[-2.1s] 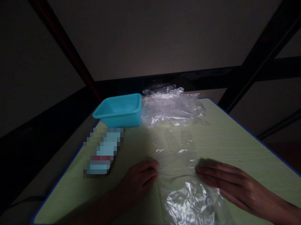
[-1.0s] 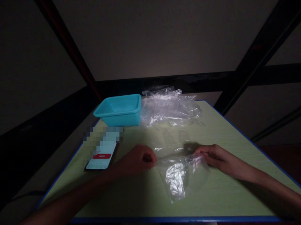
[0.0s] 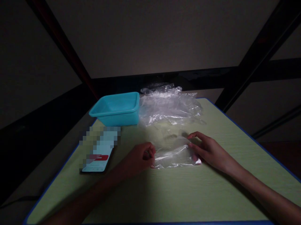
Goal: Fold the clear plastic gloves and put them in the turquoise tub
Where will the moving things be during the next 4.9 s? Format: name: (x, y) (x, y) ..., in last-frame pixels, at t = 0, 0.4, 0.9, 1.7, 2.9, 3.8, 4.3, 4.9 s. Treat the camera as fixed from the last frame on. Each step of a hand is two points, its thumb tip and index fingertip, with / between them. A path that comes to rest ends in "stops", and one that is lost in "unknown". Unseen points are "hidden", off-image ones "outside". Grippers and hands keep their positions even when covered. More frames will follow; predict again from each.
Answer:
clear plastic glove: (175, 152) (173, 149) (172, 147) (172, 147) (172, 146) (171, 145) stops
left hand: (153, 161)/(154, 158) (155, 159)/(155, 148) (156, 157)/(155, 142) (168, 187)/(171, 153) unknown
right hand: (188, 144)/(187, 141) (186, 145)/(187, 136) (188, 145)/(189, 132) (183, 156)/(174, 139) (190, 158)/(181, 142) (190, 191)/(172, 152) (195, 200)/(174, 158) (195, 199)/(173, 161)

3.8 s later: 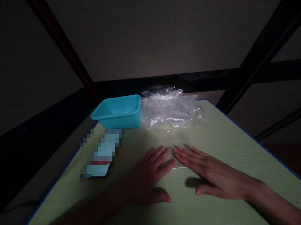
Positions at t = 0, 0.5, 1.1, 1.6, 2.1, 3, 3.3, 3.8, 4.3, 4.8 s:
left hand: (174, 208)/(176, 161) (169, 217)/(176, 167) (168, 219)/(175, 169) (167, 217)/(173, 170) (168, 215)/(168, 175) (160, 182)/(157, 181) (158, 169)/(155, 175) (158, 168)/(159, 173) (158, 169)/(159, 173) (161, 174)/(160, 172)
right hand: (194, 197)/(174, 155) (199, 207)/(176, 162) (199, 206)/(176, 165) (198, 203)/(175, 169) (197, 200)/(179, 171) (198, 169)/(193, 169) (201, 155)/(199, 161) (198, 169)/(192, 166) (198, 165)/(190, 166) (195, 163)/(190, 165)

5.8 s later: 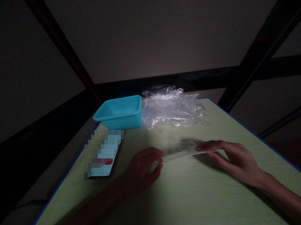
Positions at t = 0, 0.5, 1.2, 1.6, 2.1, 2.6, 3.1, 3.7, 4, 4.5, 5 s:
clear plastic glove: (179, 149) (192, 166) (177, 166) (177, 163) (173, 174) (171, 172) (174, 162) stops
left hand: (160, 162)/(163, 167) (156, 153)/(155, 159) (156, 144)/(153, 141) (150, 140)/(148, 136) (146, 137)/(143, 134) (144, 134)/(140, 131) (145, 136)/(141, 133) (166, 157)/(161, 151) (159, 156)/(157, 150) (156, 153)/(157, 152) (157, 155)/(159, 157)
right hand: (207, 154)/(203, 154) (223, 143)/(226, 150) (187, 146)/(186, 140) (190, 147)/(189, 147) (208, 181)/(193, 172) (187, 180)/(165, 145) (190, 172)/(175, 140) (187, 185)/(169, 157) (197, 187)/(177, 159) (205, 175)/(187, 169) (193, 166)/(193, 172)

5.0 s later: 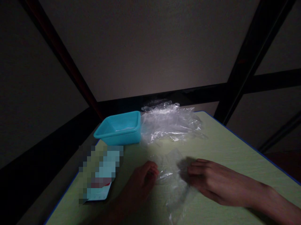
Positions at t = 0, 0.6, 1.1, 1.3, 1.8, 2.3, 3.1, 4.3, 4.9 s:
clear plastic glove: (173, 181) (170, 177) (168, 170) (166, 165) (164, 163) (164, 163) (164, 163) stops
left hand: (155, 174)/(158, 176) (152, 179)/(160, 179) (149, 184)/(156, 169) (151, 182)/(153, 165) (150, 171)/(149, 162) (149, 179)/(150, 161) (148, 177)/(150, 162) (148, 177)/(151, 161) (157, 181)/(161, 168)
right hand: (192, 186)/(193, 193) (188, 178)/(188, 185) (177, 160)/(185, 167) (171, 154)/(179, 160) (171, 151)/(177, 159) (171, 150)/(177, 158) (173, 151)/(177, 158) (180, 150)/(177, 144) (180, 163)/(169, 153)

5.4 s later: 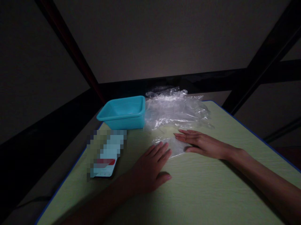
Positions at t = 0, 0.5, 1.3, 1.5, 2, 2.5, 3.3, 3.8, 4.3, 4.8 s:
right hand: (184, 152)/(174, 138) (186, 151)/(175, 136) (174, 162)/(168, 139) (174, 163)/(167, 140) (177, 156)/(168, 140) (174, 163)/(170, 138) (179, 161)/(175, 135) (188, 156)/(178, 138) (189, 151)/(184, 154) (187, 149)/(183, 152)

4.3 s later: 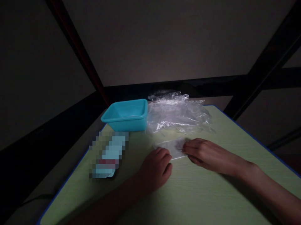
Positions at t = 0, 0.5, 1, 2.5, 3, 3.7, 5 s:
clear plastic glove: (173, 149) (173, 149) (177, 157) (176, 153) (176, 154) (174, 151) (174, 150)
left hand: (170, 164)/(173, 165) (168, 164)/(172, 165) (173, 163)/(175, 159) (169, 153)/(167, 161) (167, 151)/(164, 152) (164, 149)/(167, 146) (162, 149)/(166, 147)
right hand: (190, 155)/(184, 158) (188, 152)/(183, 156) (189, 156)/(185, 161) (177, 152)/(180, 151) (177, 154)/(184, 148) (178, 150)/(177, 144) (180, 147)/(178, 145)

